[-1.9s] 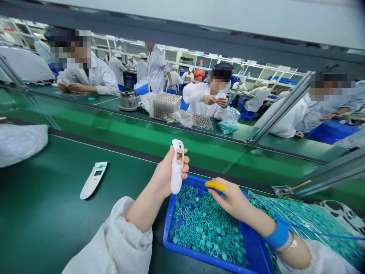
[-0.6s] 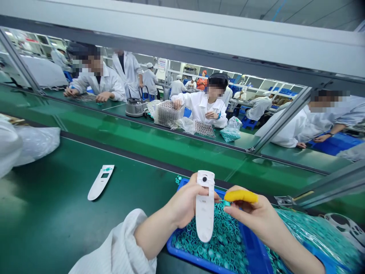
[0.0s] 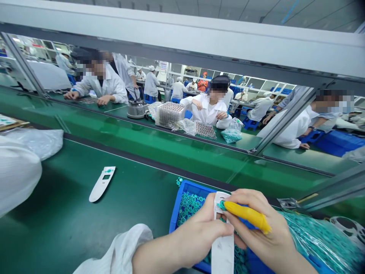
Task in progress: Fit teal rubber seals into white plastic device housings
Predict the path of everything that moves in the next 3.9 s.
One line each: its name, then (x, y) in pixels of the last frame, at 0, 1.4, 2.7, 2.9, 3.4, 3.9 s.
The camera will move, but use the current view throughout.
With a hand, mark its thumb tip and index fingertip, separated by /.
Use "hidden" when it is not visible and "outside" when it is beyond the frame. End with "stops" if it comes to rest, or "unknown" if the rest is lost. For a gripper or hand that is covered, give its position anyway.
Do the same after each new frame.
white plastic housing: (223, 232) (219, 228) (128, 190) (128, 189) (130, 191) (130, 191)
teal rubber seal: (222, 205) (222, 204) (132, 176) (132, 176) (138, 177) (138, 177)
left hand: (233, 230)/(232, 207) (221, 199)/(231, 203) (133, 173)/(132, 173) (133, 173)/(129, 171) (202, 201)/(203, 192) (205, 230)/(209, 214)
right hand: (229, 211)/(229, 203) (236, 212)/(231, 196) (271, 226)/(263, 224) (260, 225)/(256, 223) (263, 220)/(260, 217) (262, 236)/(259, 238)

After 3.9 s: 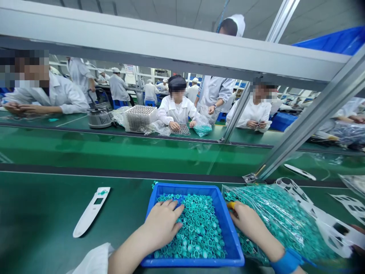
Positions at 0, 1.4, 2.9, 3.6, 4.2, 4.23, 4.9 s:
bunch of teal rubber seals: hidden hidden (181, 217) (214, 230) (195, 233) (195, 233) (201, 233)
left hand: (180, 223)/(184, 207) (172, 225)/(173, 221) (187, 224)/(185, 216) (198, 235)/(205, 217) (193, 238)/(199, 234) (193, 238)/(199, 234) (200, 228)/(201, 231)
right hand: (231, 210)/(229, 212) (228, 208)/(228, 212) (226, 208)/(225, 208) (210, 229)/(210, 229) (229, 211)/(227, 211) (229, 211)/(227, 212) (207, 239)/(200, 230)

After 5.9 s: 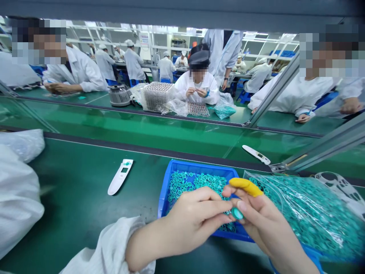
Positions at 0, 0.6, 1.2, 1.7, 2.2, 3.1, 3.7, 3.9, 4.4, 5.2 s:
white plastic housing: (256, 155) (256, 155) (256, 155) (256, 155) (256, 155) (256, 155) (256, 155) (256, 155) (195, 145) (222, 187)
bunch of teal rubber seals: (236, 213) (231, 219) (225, 200) (225, 203) (225, 207) (218, 193) (221, 198) hidden hidden hidden
teal rubber seal: hidden hidden hidden hidden hidden (226, 192) (229, 193) (231, 189) (243, 179) (240, 181)
left hand: (228, 219)/(236, 208) (216, 232)/(228, 230) (220, 206)/(226, 194) (218, 204)/(226, 204) (218, 208)/(226, 209) (218, 196)/(221, 190) (221, 202)/(221, 197) (209, 185)/(211, 179) (193, 150)/(196, 144) (223, 198)/(221, 163)
right hand: (237, 198)/(229, 185) (252, 191)/(248, 189) (227, 200)/(219, 200) (248, 202)/(243, 202) (253, 213)/(250, 208) (229, 193)/(229, 185) (229, 195)/(231, 190) (232, 192)/(232, 186) (246, 182)/(239, 176) (249, 185)/(244, 185)

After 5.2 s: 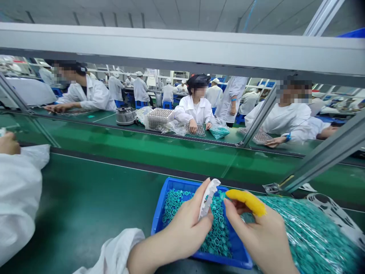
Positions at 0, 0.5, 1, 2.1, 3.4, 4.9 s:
white plastic housing: (207, 201) (195, 227) (191, 233) (183, 228) (186, 230) (148, 189)
teal rubber seal: (223, 196) (204, 203) (200, 205) (193, 200) (196, 200) (156, 171)
left hand: (211, 214)/(210, 180) (214, 210)/(219, 206) (208, 199)/(212, 210) (201, 194)/(211, 199) (207, 208)/(213, 203) (153, 175)/(156, 168)
right hand: (230, 199)/(226, 199) (220, 205)/(214, 204) (210, 208)/(210, 206) (208, 204)/(211, 188) (209, 203)/(210, 194) (239, 200)/(236, 193)

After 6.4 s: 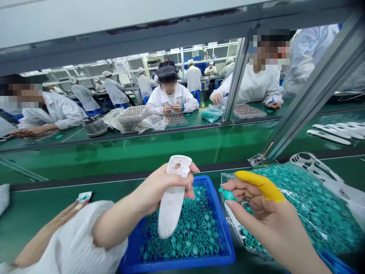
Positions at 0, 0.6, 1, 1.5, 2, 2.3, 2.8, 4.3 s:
white plastic housing: (173, 196) (157, 242) (150, 245) (159, 242) (161, 230) (158, 221) (160, 220) (167, 233)
teal rubber seal: (228, 195) (198, 209) (173, 202) (168, 207) (177, 201) (172, 203) (168, 208) (173, 215)
left hand: (188, 175)/(195, 169) (177, 213)/(185, 199) (157, 186)/(183, 186) (158, 187)/(185, 197) (175, 208)/(185, 189) (168, 204)/(185, 192) (167, 209)/(182, 189) (171, 222)/(179, 199)
right hand: (228, 195)/(228, 183) (198, 212)/(198, 206) (180, 207)/(176, 210) (171, 204)/(171, 203) (181, 198)/(180, 199) (179, 198)/(183, 183) (171, 200)/(171, 194) (179, 211)/(171, 205)

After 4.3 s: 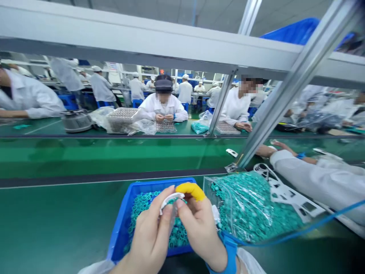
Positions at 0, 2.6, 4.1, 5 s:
white plastic housing: (171, 211) (54, 207) (15, 223) hidden
white plastic housing: (232, 153) hidden (147, 202) (142, 209)
teal rubber seal: hidden hidden (157, 177) (151, 181)
left hand: (172, 205)/(177, 190) (85, 184)/(80, 185) (157, 188)/(162, 174) (155, 187)/(163, 177)

